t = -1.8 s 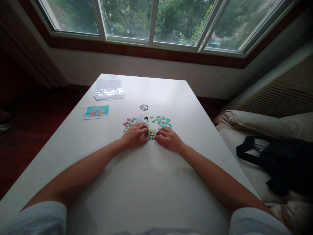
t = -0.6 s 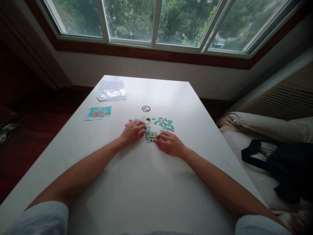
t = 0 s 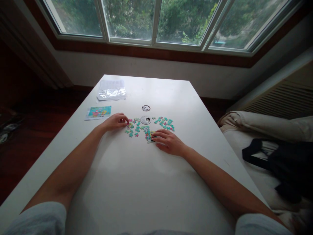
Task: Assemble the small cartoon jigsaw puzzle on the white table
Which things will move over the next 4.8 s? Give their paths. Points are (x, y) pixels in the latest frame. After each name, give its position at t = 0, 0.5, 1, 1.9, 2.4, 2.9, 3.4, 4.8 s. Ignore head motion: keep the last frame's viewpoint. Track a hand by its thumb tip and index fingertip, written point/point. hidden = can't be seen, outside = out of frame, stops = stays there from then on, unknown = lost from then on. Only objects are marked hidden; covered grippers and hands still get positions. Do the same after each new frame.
right hand: (158, 146)/(152, 141) (158, 143)/(153, 140) (158, 142)/(153, 140) (158, 142)/(154, 140) (158, 142)/(153, 140) (158, 142)/(153, 140) (158, 142)/(154, 140) (170, 128)/(166, 127)

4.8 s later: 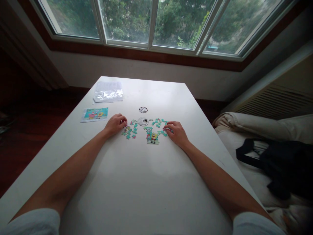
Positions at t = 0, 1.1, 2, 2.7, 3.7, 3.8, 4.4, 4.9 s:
small pink jigsaw piece: (165, 127) (155, 135) (152, 137) hidden hidden hidden hidden hidden
left hand: (126, 123)/(127, 124) (138, 127)/(138, 129) (144, 138)/(149, 138) (143, 138)/(148, 138) (142, 140)/(148, 140) stops
right hand: (167, 129)/(164, 129) (156, 135)/(156, 135) (155, 140)/(153, 137) (154, 140)/(153, 138) (154, 140)/(152, 139) (154, 141)/(152, 139) (160, 132)/(158, 127) (164, 130)/(160, 129)

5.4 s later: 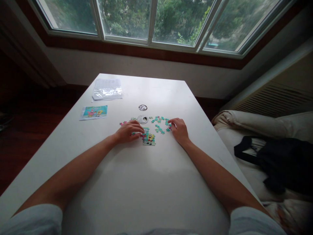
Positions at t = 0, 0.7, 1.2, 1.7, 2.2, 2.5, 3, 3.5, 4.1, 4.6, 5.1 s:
small green patterned jigsaw piece: hidden (127, 126) (128, 125) (131, 127) (131, 127) (137, 126) (147, 130) (152, 132) (153, 132) (156, 137) (156, 138)
left hand: (141, 134)/(145, 135) (127, 117)/(130, 118) (128, 124)/(131, 125) (130, 129)/(133, 129) (130, 129)/(132, 128) (136, 127)/(140, 126) (147, 131)/(146, 129) (151, 133)/(151, 132) (150, 135)/(150, 135) (149, 142)/(152, 141) (149, 142)/(152, 140)
right hand: (173, 124)/(168, 123) (172, 124)/(167, 124) (171, 125)/(166, 125) (170, 125)/(166, 125) (169, 125)/(165, 125) (167, 126)/(163, 126) (159, 131)/(156, 132) (154, 134)/(155, 136) (155, 132)/(157, 133) (158, 137)/(159, 139) (158, 137)/(161, 139)

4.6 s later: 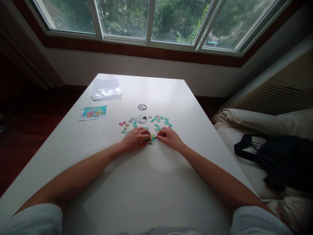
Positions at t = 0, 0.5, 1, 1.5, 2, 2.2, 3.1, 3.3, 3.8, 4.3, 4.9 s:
small teal jigsaw piece: hidden hidden hidden (162, 130) (160, 128) (160, 129) (160, 131) (159, 129) (154, 134) stops
left hand: (148, 142)/(151, 140) (148, 142)/(151, 140) (148, 142)/(152, 140) (152, 148)/(156, 141) (150, 145)/(155, 141) stops
right hand: (157, 137)/(158, 139) (157, 136)/(160, 139) (158, 133)/(161, 138) (164, 126)/(162, 127) (161, 129)/(158, 129) (161, 129)/(159, 128) (161, 131)/(161, 132) (162, 130)/(161, 130) (157, 134)/(153, 134) stops

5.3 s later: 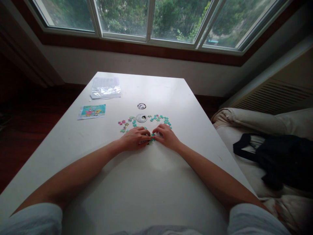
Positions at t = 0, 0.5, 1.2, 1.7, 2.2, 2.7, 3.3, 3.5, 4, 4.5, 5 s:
partly assembled cartoon puzzle: (152, 140) (151, 140) (151, 140) (151, 140) (151, 140) (151, 140) (151, 141) (151, 141) (151, 139) (146, 136) (146, 136)
left hand: (148, 143)/(153, 141) (148, 142)/(153, 141) (148, 142)/(153, 141) (148, 143)/(153, 139) (148, 144)/(155, 138) (148, 144)/(154, 138) (149, 143)/(154, 137) (149, 143)/(154, 137) (149, 142)/(154, 136) (140, 126)/(142, 123) (130, 120)/(130, 119)
right hand: (153, 137)/(153, 134) (154, 135)/(152, 134) (154, 136)/(154, 134) (154, 135)/(154, 134) (154, 135)/(154, 134) (154, 136)/(154, 135) (154, 138)/(154, 135) (154, 139)/(154, 135) (154, 137)/(153, 134) (157, 132)/(155, 130) (158, 132)/(156, 130)

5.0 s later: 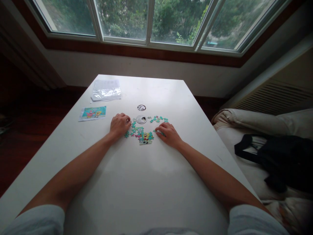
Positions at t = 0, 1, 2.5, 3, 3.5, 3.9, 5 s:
bunch of pink and teal jigsaw pieces: (126, 126) (126, 126) (126, 126) (127, 126) (128, 127) (129, 128) (131, 122)
bunch of teal jigsaw pieces: (159, 119) (159, 119) (159, 119) (159, 119) (158, 123) (155, 121) (152, 122)
left hand: (130, 121)/(130, 121) (130, 122)/(131, 122) (128, 121)/(129, 121) (134, 126)/(136, 124) (140, 136)/(144, 131) (140, 134)/(144, 125) (136, 122)/(138, 114)
right hand: (157, 133)/(155, 131) (157, 132)/(155, 131) (170, 129)/(168, 128) (168, 127)/(166, 126) (162, 131)/(161, 123) (159, 132)/(158, 121) (152, 125)/(149, 118)

